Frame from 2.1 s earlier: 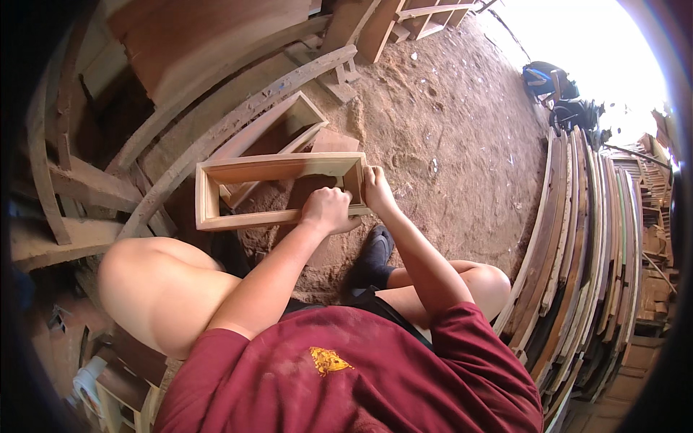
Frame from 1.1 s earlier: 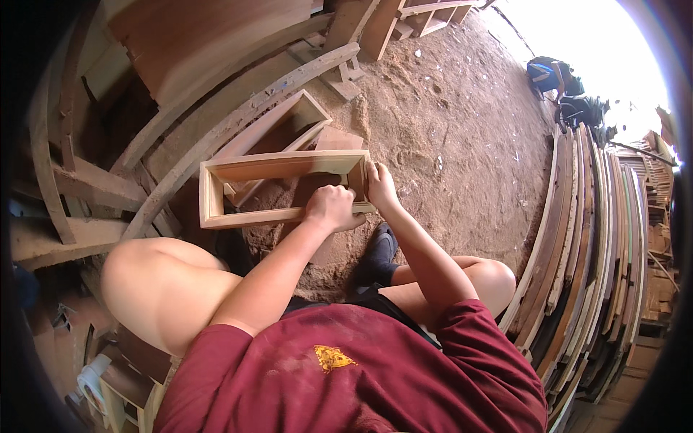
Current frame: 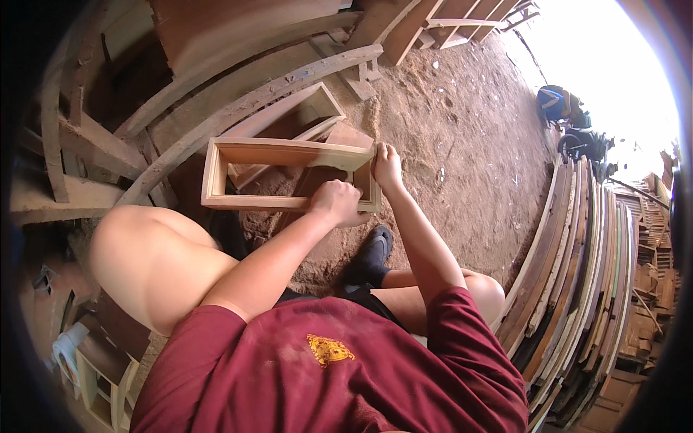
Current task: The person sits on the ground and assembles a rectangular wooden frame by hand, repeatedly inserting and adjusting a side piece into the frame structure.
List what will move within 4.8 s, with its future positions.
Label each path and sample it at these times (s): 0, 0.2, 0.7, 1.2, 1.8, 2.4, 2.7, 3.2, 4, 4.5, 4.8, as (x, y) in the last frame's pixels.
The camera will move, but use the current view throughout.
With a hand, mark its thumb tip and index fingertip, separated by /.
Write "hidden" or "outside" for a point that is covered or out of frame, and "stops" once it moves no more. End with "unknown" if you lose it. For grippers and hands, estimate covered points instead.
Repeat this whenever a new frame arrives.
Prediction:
folded piece of sandpaper: (375, 162) (374, 173) (372, 181) (374, 180) (371, 170) (372, 166) (373, 170) (371, 161) (376, 205) stops
right hand: (381, 146)/(379, 149) (380, 154)/(379, 158) (377, 160)/(376, 163) (378, 164)/(377, 167) (377, 156)/(379, 161) (377, 154)/(380, 157) (380, 157)/(381, 161) (380, 147)/(382, 153) (379, 188)/(384, 191) stops

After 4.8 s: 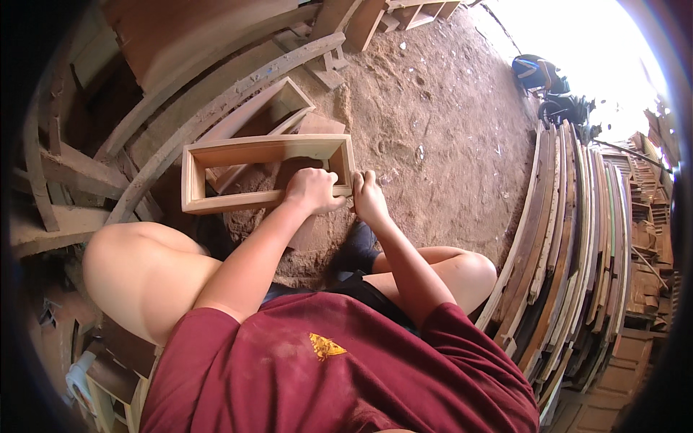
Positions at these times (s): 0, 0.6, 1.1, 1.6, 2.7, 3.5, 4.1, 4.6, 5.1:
folded piece of sandpaper: (354, 191) (345, 167) (348, 180) (351, 169) (348, 164) (347, 150) (348, 163) (351, 172) (359, 180)
right hand: (356, 172)/(362, 176) (349, 151)/(353, 149) (349, 173)/(350, 160) (351, 149)/(355, 151) (353, 149)/(354, 149) (353, 138)/(357, 136) (352, 147)/(354, 148) (352, 160)/(358, 167) (354, 176)/(362, 180)

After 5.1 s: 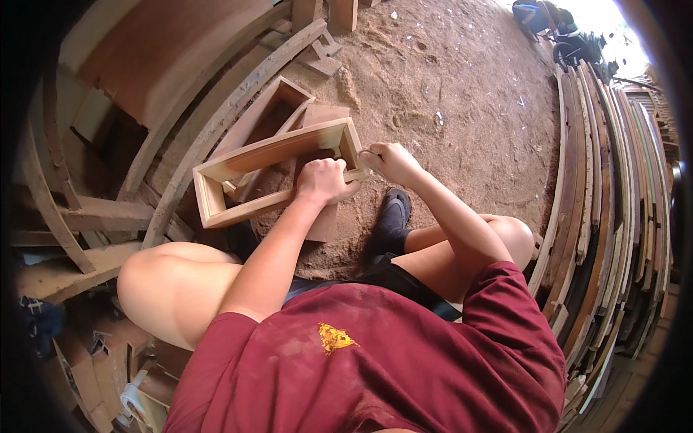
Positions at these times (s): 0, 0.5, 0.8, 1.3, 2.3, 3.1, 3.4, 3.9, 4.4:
folded piece of sandpaper: (370, 161) (374, 167) (374, 167) (373, 159) (370, 164) (371, 170) (362, 145) (358, 140) (355, 137)
right hand: (363, 158)/(374, 160) (367, 163)/(375, 164) (368, 162)/(376, 163) (367, 157)/(376, 159) (364, 158)/(375, 163) (362, 159)/(375, 168) (361, 129)/(370, 137) (355, 123)/(367, 130) (353, 120)/(366, 128)

